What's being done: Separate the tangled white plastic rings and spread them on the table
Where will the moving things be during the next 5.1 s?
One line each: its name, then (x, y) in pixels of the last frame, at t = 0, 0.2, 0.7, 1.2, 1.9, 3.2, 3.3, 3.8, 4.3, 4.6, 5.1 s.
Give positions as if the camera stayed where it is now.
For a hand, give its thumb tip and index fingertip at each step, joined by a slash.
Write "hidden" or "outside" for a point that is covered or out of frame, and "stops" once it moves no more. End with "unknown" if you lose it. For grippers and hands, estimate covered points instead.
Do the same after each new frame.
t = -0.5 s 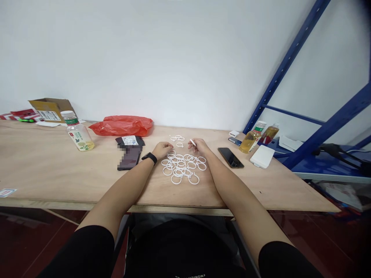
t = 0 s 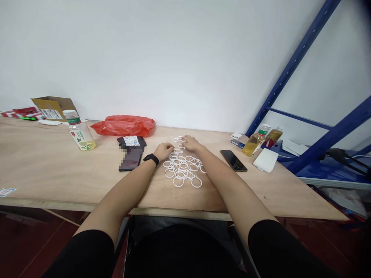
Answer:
white plastic ring: (181, 147) (183, 147) (187, 147) (185, 148) (189, 146) (203, 149) (203, 149) (203, 150) (203, 152) (200, 149) (178, 151)
white plastic ring: (181, 140) (182, 143) (187, 144) (184, 145) (188, 143) stops
white plastic ring: (179, 138) (181, 140) (186, 145) (182, 145) (177, 144) (171, 146) (171, 146) (170, 147) (170, 150) (179, 152) (178, 154)
left hand: (172, 149)/(174, 150) (172, 148)/(174, 149) (173, 148)/(175, 147) (182, 147)/(184, 142) (178, 147)/(179, 143) (170, 143)/(173, 141) (171, 144)/(173, 142) (169, 144)/(172, 144) (168, 145)/(171, 148) (174, 151)/(178, 151) (172, 144)/(175, 144)
right hand: (183, 144)/(181, 138) (181, 146)/(179, 142) (187, 145)/(184, 141) (184, 146)/(183, 141) (189, 143)/(189, 140) (204, 147)/(201, 146) (204, 147)/(202, 147) (203, 146)/(201, 147) (204, 147)/(202, 149) (203, 146)/(201, 148) (189, 147)/(186, 145)

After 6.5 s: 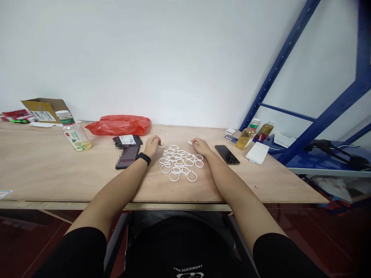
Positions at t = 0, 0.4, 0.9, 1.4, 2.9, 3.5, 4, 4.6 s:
white plastic ring: (191, 143) (194, 141) (191, 142) (192, 143) (189, 143) (182, 149) (179, 151) hidden
white plastic ring: (162, 145) (161, 142) (162, 145) (161, 146) (168, 146) (168, 150) hidden hidden
left hand: (157, 140)/(159, 142) (159, 140)/(161, 140) (160, 142)/(162, 142) (157, 142)/(161, 144) (169, 147)/(171, 144) (165, 144)/(168, 143) (169, 149)/(171, 150) (171, 151)/(172, 151)
right hand: (194, 144)/(192, 144) (193, 140)/(195, 140) (193, 140)/(194, 139) (192, 140)/(193, 140) (194, 142)/(191, 139) (184, 146)/(180, 144) (179, 152)/(175, 150) (179, 151)/(175, 150)

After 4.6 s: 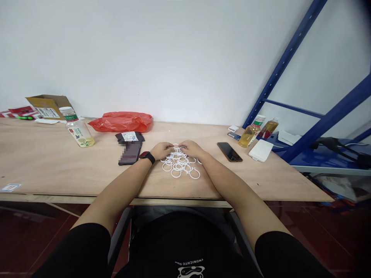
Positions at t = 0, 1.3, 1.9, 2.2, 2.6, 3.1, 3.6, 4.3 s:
white plastic ring: (176, 146) (176, 144) (175, 143) (175, 142) (176, 143) (176, 144) (177, 140) (198, 141)
right hand: (181, 148)/(177, 147) (177, 141)/(176, 136) (175, 144)/(174, 142) (176, 142)/(175, 142) (177, 142)/(176, 143) (178, 144)/(177, 145) (180, 141)/(176, 137) (181, 147)/(180, 146)

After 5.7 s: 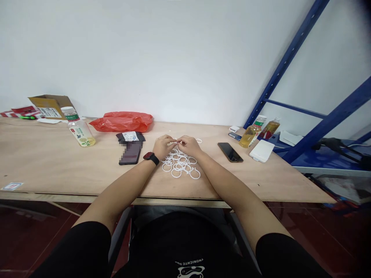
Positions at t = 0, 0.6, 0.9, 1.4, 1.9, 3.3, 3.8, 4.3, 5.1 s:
white plastic ring: (176, 141) (176, 142) (176, 142) (180, 139) (198, 139) (197, 139) (197, 139) (197, 139) hidden
white plastic ring: hidden hidden hidden hidden hidden (177, 145) (176, 142) (176, 141) (196, 139)
left hand: (176, 143)/(176, 142) (176, 142)/(175, 143) (176, 142)/(175, 144) (176, 143)/(179, 142) (176, 146)/(177, 147) (176, 146)/(177, 146) (176, 143)/(176, 144) (174, 141)/(175, 142) (172, 152)/(174, 152)
right hand: (178, 143)/(176, 143) (178, 143)/(175, 143) (178, 142)/(176, 143) (182, 140)/(178, 139) (202, 140)/(200, 138) (179, 145)/(178, 145) (178, 142)/(176, 142) (178, 141)/(175, 139) (179, 147)/(177, 145)

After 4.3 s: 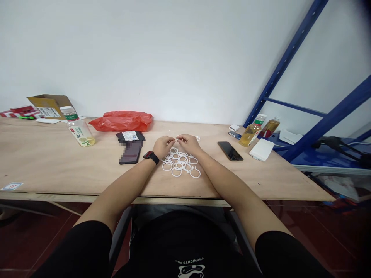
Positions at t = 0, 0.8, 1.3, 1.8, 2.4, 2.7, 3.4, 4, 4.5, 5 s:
white plastic ring: (176, 140) (196, 138) (196, 138) (196, 138) (196, 138) (196, 138) hidden hidden hidden hidden
white plastic ring: hidden (176, 149) (176, 143) (174, 143) (176, 142) (175, 140) (181, 138) (196, 140) stops
left hand: (174, 141)/(175, 141) (172, 152)/(174, 151) (173, 142)/(175, 140) (176, 142)/(175, 141) (175, 143)/(175, 143) (176, 142)/(176, 143) (175, 143)/(177, 142) (172, 147)/(172, 148) (174, 144)/(176, 144) (176, 143)/(175, 144)
right hand: (178, 140)/(175, 138) (179, 146)/(177, 144) (177, 144)/(177, 139) (176, 145)/(175, 144) (178, 142)/(175, 142) (177, 142)/(175, 141) (181, 140)/(179, 139) (177, 149)/(175, 148) (180, 145)/(177, 145) (177, 144)/(177, 145)

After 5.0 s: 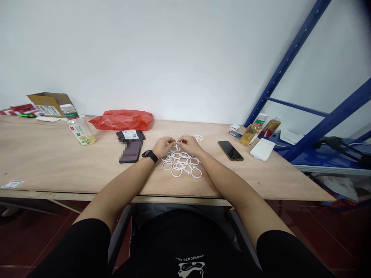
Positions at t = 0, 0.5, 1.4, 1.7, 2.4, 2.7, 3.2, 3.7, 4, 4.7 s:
white plastic ring: (177, 147) (178, 144) (175, 147) (176, 147) (176, 142) (176, 141) (177, 141) (177, 140) (176, 140) (189, 139)
left hand: (177, 142)/(176, 144) (174, 140)/(175, 142) (174, 145)/(173, 146) (178, 143)/(175, 144) (177, 143)/(176, 143) (175, 142)/(177, 142) (176, 142)/(179, 141) (176, 141)/(178, 141) (176, 140)/(176, 141) (167, 152)/(169, 152)
right hand: (177, 143)/(177, 144) (178, 141)/(177, 140) (179, 142)/(177, 141) (176, 145)/(175, 145) (177, 143)/(176, 142) (177, 142)/(176, 141) (178, 143)/(177, 142) (178, 141)/(178, 142) (177, 140)/(177, 141) (189, 138)/(187, 137)

